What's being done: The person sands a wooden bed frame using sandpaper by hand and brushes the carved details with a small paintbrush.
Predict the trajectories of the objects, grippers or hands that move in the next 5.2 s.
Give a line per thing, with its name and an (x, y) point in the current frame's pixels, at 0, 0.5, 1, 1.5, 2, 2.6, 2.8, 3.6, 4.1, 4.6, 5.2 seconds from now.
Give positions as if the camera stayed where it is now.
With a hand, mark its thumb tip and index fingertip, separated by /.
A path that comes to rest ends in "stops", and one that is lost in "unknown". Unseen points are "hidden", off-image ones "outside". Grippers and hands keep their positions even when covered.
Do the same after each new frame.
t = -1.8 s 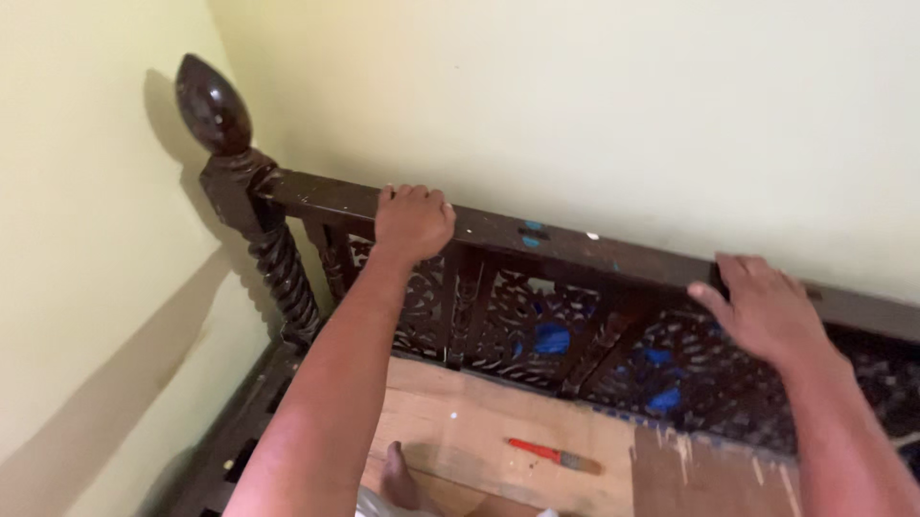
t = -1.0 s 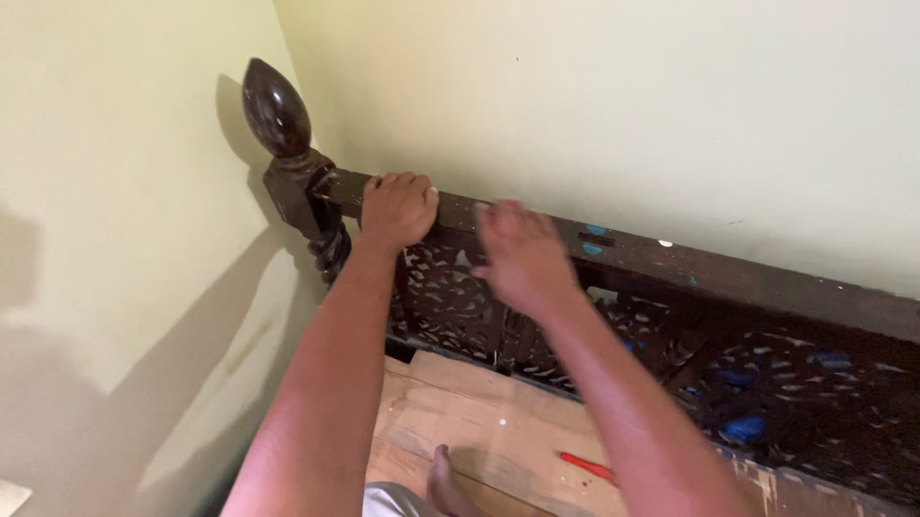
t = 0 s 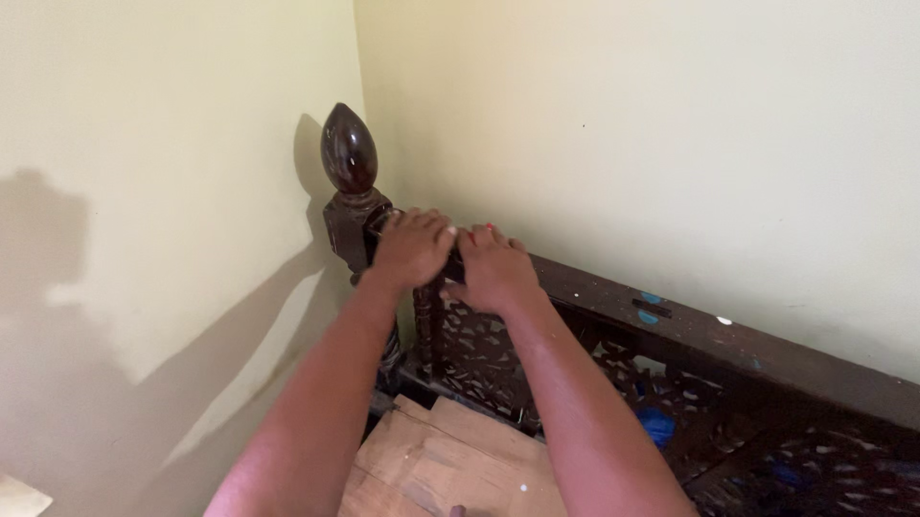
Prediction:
red patterned piece of sandpaper: (489, 228) (619, 291) (771, 363) hidden hidden hidden hidden hidden (539, 284) hidden hidden
left hand: (446, 226)/(441, 216) (635, 290)/(598, 236) (763, 364)/(748, 331) (555, 272)/(535, 276) (622, 301)/(614, 291) (659, 321)/(657, 304) (590, 282)/(580, 277) (472, 239)/(463, 234) (539, 284)/(538, 261) (615, 302)/(602, 290) (478, 246)/(466, 247)
right hand: (443, 294)/(461, 228) (554, 367)/(570, 265) (748, 431)/(788, 331) (741, 409)/(785, 352) (741, 407)/(787, 351) (742, 401)/(788, 352) (746, 401)/(793, 347) (740, 401)/(792, 352) (748, 399)/(789, 354) stops

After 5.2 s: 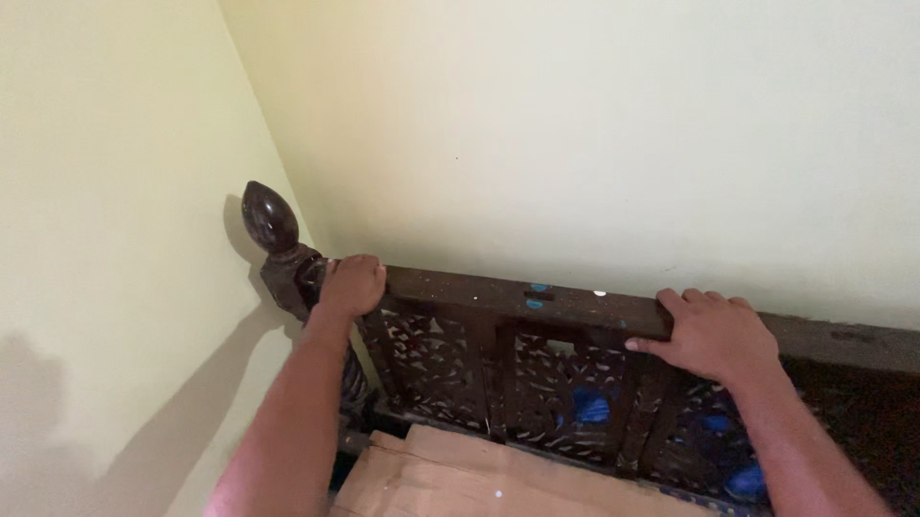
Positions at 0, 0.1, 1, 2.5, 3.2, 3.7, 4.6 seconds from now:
left hand: (392, 264)/(386, 267) (401, 266)/(393, 273) (278, 204)/(284, 187) (300, 190)/(295, 193) (276, 163)/(276, 178) (217, 202)/(256, 197) (232, 167)/(258, 167)
right hand: (631, 346)/(671, 301) (630, 346)/(670, 302) (661, 339)/(690, 292) (669, 341)/(687, 295) (649, 342)/(671, 282) (334, 315)/(334, 258) (320, 305)/(335, 248)

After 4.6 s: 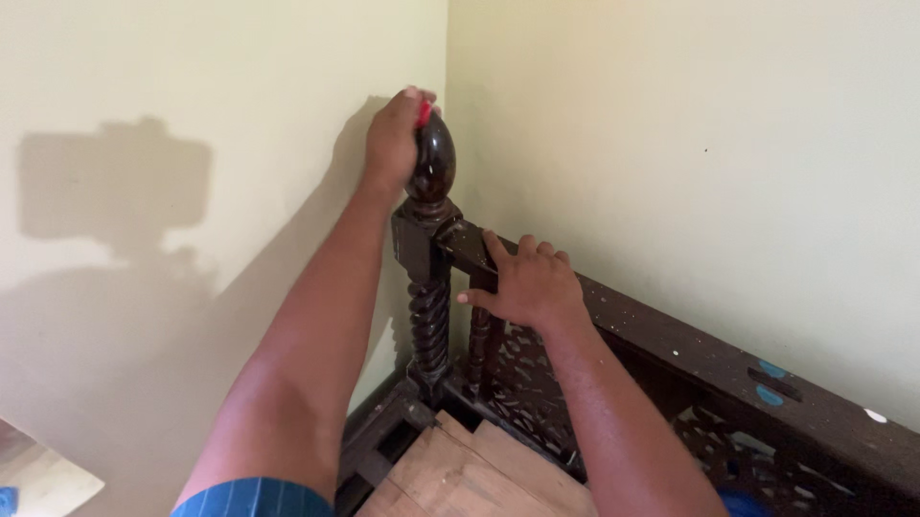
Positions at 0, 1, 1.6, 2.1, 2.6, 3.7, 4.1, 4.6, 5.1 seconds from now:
red patterned piece of sandpaper: (424, 113) (382, 167) (456, 175) (403, 222) hidden (463, 194) (439, 225) (411, 198) (397, 206)
left hand: (409, 93)/(429, 99) (393, 153)/(429, 156) (462, 230)/(464, 225) (425, 249)/(423, 206) (456, 227)/(440, 221) (471, 237)/(469, 236) (429, 256)/(453, 234) (432, 196)/(421, 181) (402, 202)/(405, 192)

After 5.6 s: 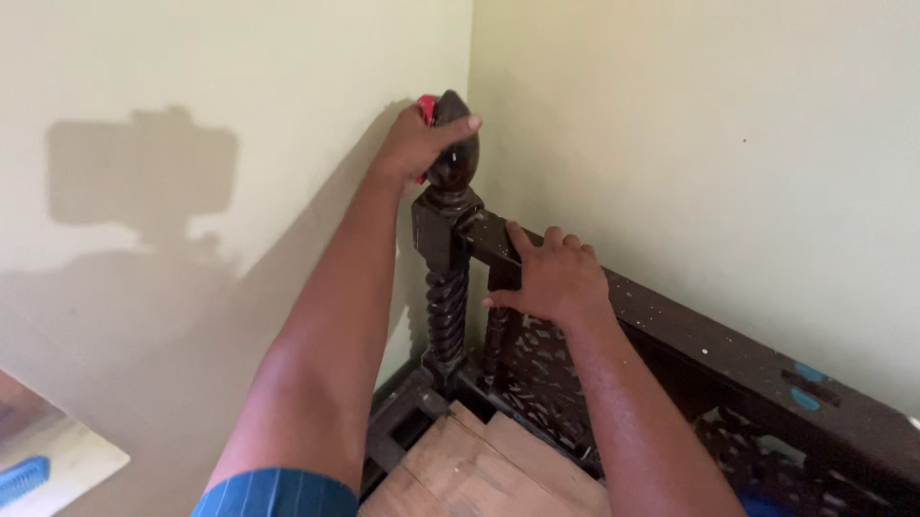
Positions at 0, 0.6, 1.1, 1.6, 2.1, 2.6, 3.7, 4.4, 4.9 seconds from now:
red patterned piece of sandpaper: (427, 111) (433, 104) (428, 96) (434, 123) (417, 111) (417, 131) (418, 97) (427, 116) (431, 114)
left hand: (477, 133)/(445, 126) (484, 141)/(476, 136) (479, 102)/(459, 119) (478, 157)/(479, 134) (514, 113)/(471, 126) (469, 123)/(454, 127) (491, 141)/(470, 128) (480, 144)/(440, 121) (484, 146)/(441, 121)

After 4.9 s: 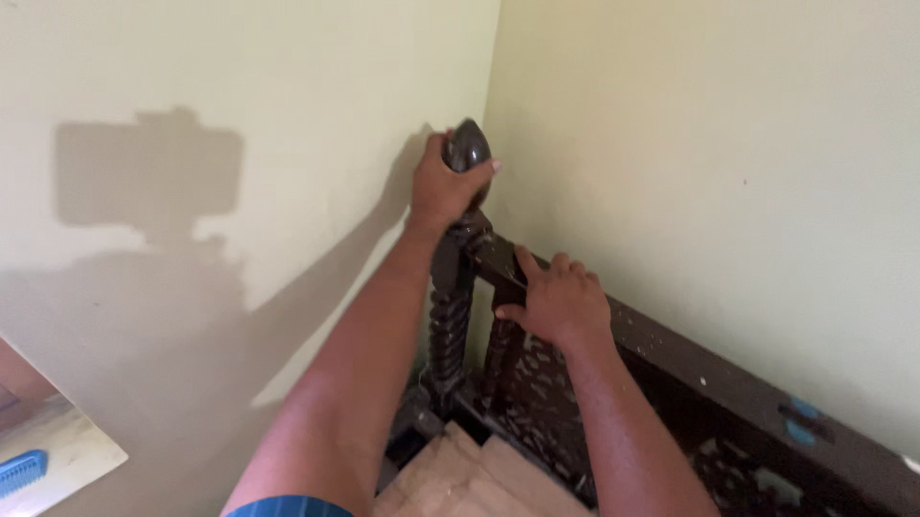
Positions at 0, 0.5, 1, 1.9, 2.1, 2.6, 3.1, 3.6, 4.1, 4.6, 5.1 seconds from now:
red patterned piece of sandpaper: (448, 134) (442, 136) (457, 150) (462, 141) (465, 126) (435, 145) (439, 174) (445, 205) (498, 224) (522, 250) (521, 248)
left hand: (498, 166)/(457, 140) (495, 171)/(455, 149) (500, 186)/(498, 168) (497, 185)/(491, 177) (504, 158)/(500, 131) (492, 160)/(433, 150) (426, 113)/(464, 143) (485, 219)/(427, 179) (532, 246)/(522, 247) (502, 260)/(519, 217) (506, 261)/(513, 211)
right hand: (500, 315)/(524, 245) (503, 317)/(523, 245) (507, 319)/(525, 248) (502, 314)/(523, 247) (504, 314)/(524, 246) (505, 316)/(525, 246) (502, 314)/(525, 243) (502, 318)/(526, 247) (504, 318)/(545, 250) (506, 321)/(536, 225) (507, 321)/(531, 236)

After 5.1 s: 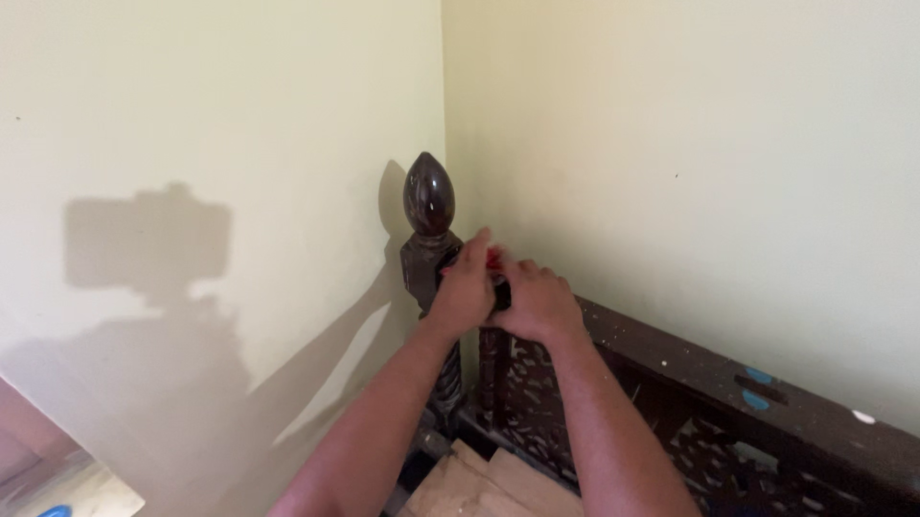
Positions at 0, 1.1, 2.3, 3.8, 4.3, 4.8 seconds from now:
red patterned piece of sandpaper: (493, 260) hidden (539, 302) (560, 318) (651, 371) (861, 432)
left hand: (481, 273)/(482, 228) (485, 239)/(486, 231) (501, 273)/(491, 263) (494, 271)/(489, 263) (486, 274)/(481, 263) (499, 270)/(487, 256)
right hand: (488, 327)/(501, 249) (482, 302)/(488, 265) (534, 378)/(549, 286) (548, 383)/(570, 298) (635, 429)/(658, 339) (813, 495)/(871, 408)

